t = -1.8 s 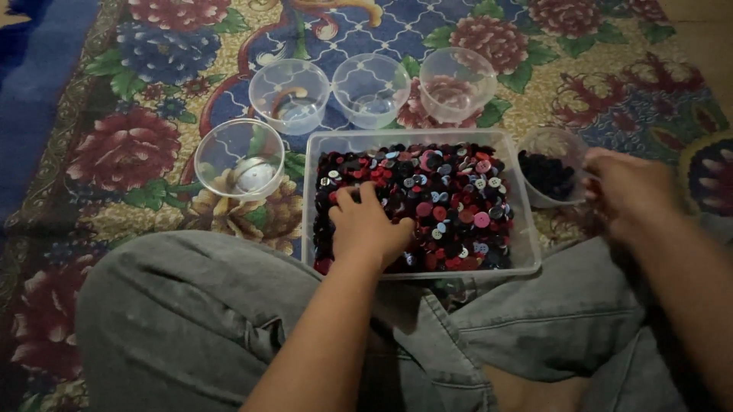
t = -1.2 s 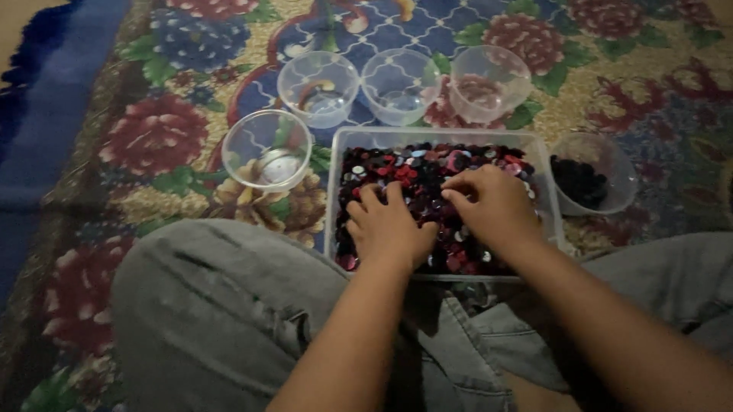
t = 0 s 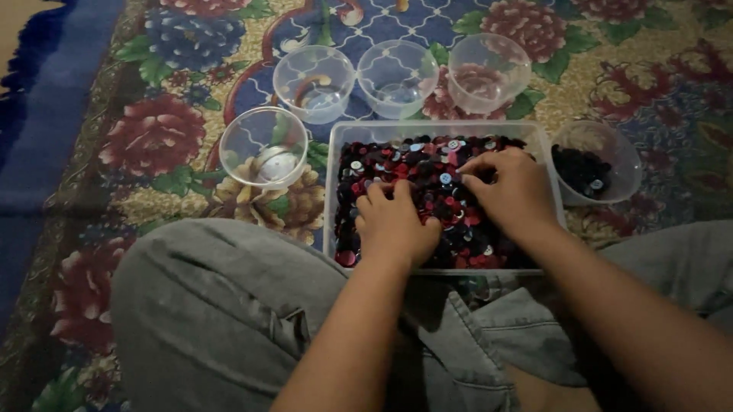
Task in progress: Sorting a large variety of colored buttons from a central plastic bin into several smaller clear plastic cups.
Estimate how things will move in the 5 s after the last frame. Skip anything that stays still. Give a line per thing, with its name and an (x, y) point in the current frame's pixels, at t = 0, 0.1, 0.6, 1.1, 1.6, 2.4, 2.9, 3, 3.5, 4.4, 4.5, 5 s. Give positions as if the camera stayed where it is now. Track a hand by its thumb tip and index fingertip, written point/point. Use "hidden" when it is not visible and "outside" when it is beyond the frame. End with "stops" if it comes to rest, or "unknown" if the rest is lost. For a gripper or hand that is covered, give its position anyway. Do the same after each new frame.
dark glossy button: hidden hidden hidden hidden hidden hidden hidden hidden (526, 179) (586, 184) stops
left hand: (431, 222)/(410, 197) (429, 221)/(405, 198) (426, 220)/(405, 195) (423, 221)/(394, 190) (425, 224)/(403, 199) (425, 226)/(401, 195) (437, 230)/(401, 189) (440, 251)/(412, 202) (428, 204)/(421, 184) (451, 220)/(431, 199) (444, 216)/(427, 201) (412, 206)/(380, 185)
right hand: (468, 182)/(467, 171) (470, 180)/(470, 171) (462, 192)/(460, 180) (584, 168)/(593, 157) (461, 201)/(459, 191) (609, 156)/(609, 156) (526, 188)/(528, 178) (519, 198)/(521, 182) (535, 182)/(545, 177) (461, 171)/(458, 155) (462, 175)/(460, 164) (591, 157)/(599, 151)

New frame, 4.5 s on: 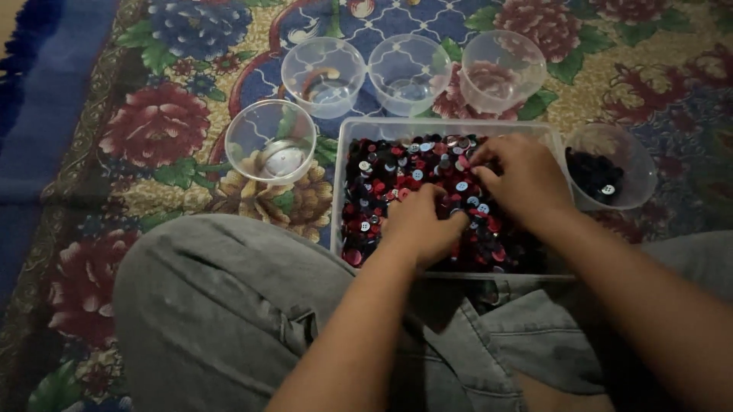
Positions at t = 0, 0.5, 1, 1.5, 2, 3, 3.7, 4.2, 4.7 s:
left hand: (461, 217)/(442, 201) (427, 206)/(395, 183) (447, 223)/(408, 187) (445, 223)/(410, 193) (445, 224)/(409, 192) (477, 233)/(456, 187) (429, 167)/(385, 141) (481, 239)/(471, 192) (458, 213)/(470, 200)
right hand: (480, 176)/(478, 165) (615, 163)/(623, 157) (585, 179)/(581, 166) (530, 200)/(544, 192) (570, 175)/(579, 173) (513, 202)/(518, 193) (638, 162)/(641, 169) (634, 173)/(636, 173) (569, 194)/(566, 187)

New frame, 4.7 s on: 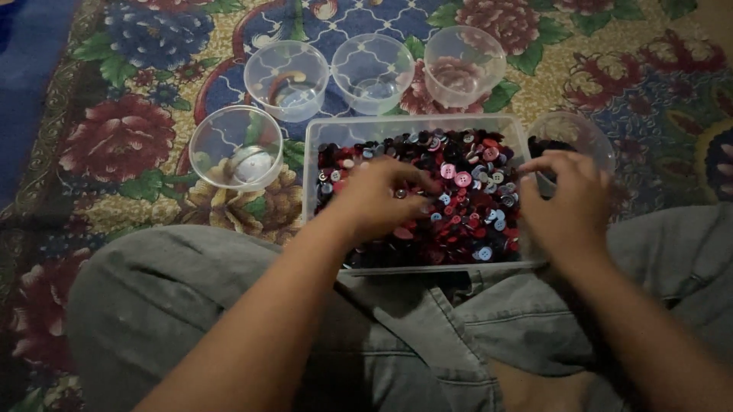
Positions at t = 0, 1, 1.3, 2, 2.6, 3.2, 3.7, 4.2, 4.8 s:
left hand: (422, 209)/(434, 195) (355, 153)/(356, 138) (361, 156)/(362, 145) (380, 190)/(367, 162) (393, 197)/(379, 175) (398, 207)/(385, 183) (419, 231)/(416, 229) (384, 172)/(371, 157) (387, 199)/(364, 172)
right hand: (530, 184)/(527, 177) (469, 213)/(465, 203) (461, 213)/(459, 201) (616, 142)/(622, 146) (457, 201)/(465, 183) (498, 181)/(495, 161) (510, 170)/(506, 160) (481, 189)/(484, 178) (570, 157)/(576, 144)

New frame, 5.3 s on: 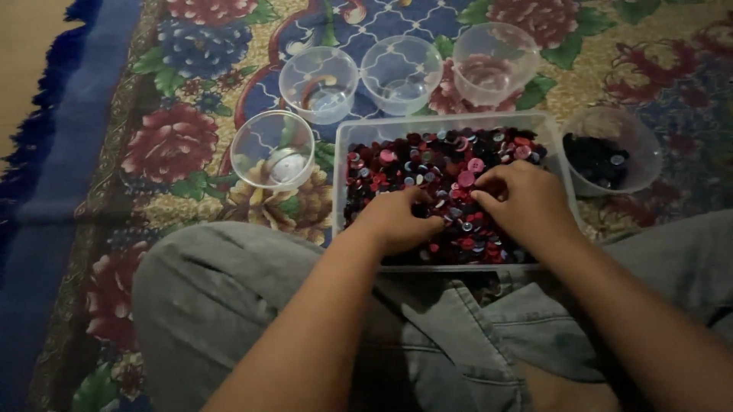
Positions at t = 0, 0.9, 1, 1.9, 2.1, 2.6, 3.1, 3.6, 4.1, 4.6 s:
left hand: (441, 224)/(426, 207) (428, 177)/(441, 186) (449, 192)/(467, 209) (421, 178)/(422, 166) (392, 165)/(396, 162) (445, 252)/(400, 219) (473, 224)/(439, 185) (412, 177)/(397, 153) (404, 187)/(402, 184) (410, 196)/(404, 177)
right hand: (483, 195)/(483, 185) (621, 150)/(620, 141) (587, 152)/(579, 141) (538, 172)/(526, 152) (540, 200)/(527, 192) (496, 241)/(511, 234) (453, 197)/(464, 203) (536, 170)/(526, 159) (463, 196)/(457, 183) (444, 193)/(438, 188)

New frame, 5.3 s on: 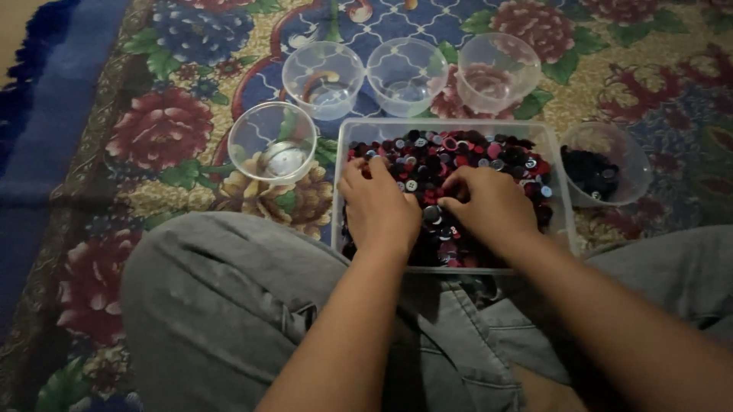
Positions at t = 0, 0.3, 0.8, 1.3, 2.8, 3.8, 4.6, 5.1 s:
dark button: hidden hidden hidden hidden (472, 203) (497, 194) hidden hidden
left hand: (398, 196)/(384, 169) (402, 203)/(380, 165) (451, 218)/(452, 204) (449, 207)/(451, 203) (468, 210)/(470, 197) (464, 190)/(466, 174) (454, 231)/(442, 197) (421, 191)/(389, 171)
right hand: (450, 205)/(448, 193) (458, 204)/(458, 199) (619, 148)/(628, 145) (478, 186)/(477, 174) (481, 208)/(478, 205) (506, 198)/(497, 188) (533, 187)/(539, 187) (588, 169)/(597, 161)

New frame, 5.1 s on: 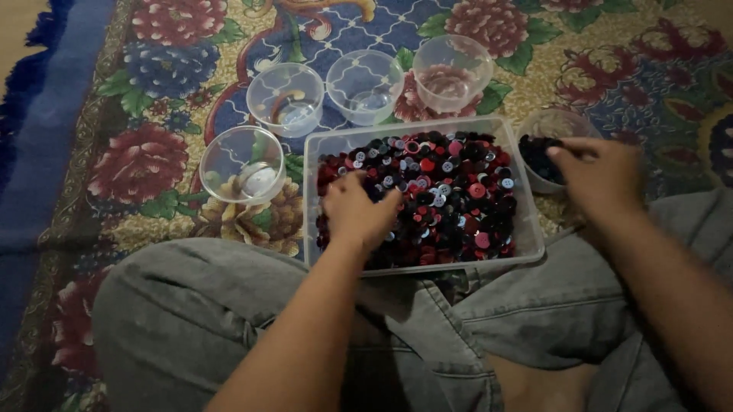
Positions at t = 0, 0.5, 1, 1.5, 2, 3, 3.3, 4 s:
left hand: (394, 194)/(363, 178) (428, 242)/(407, 202) (427, 241)/(403, 204) (429, 242)/(403, 206) (427, 244)/(400, 201) (437, 244)/(409, 184) (383, 226)/(374, 186) (369, 205)/(352, 179)
right hand: (555, 158)/(565, 149) (436, 205)/(435, 190) (456, 218)/(455, 211) (449, 234)/(444, 227) (501, 167)/(500, 159) (513, 196)/(517, 189) (508, 200)/(514, 197) (528, 181)/(528, 177)

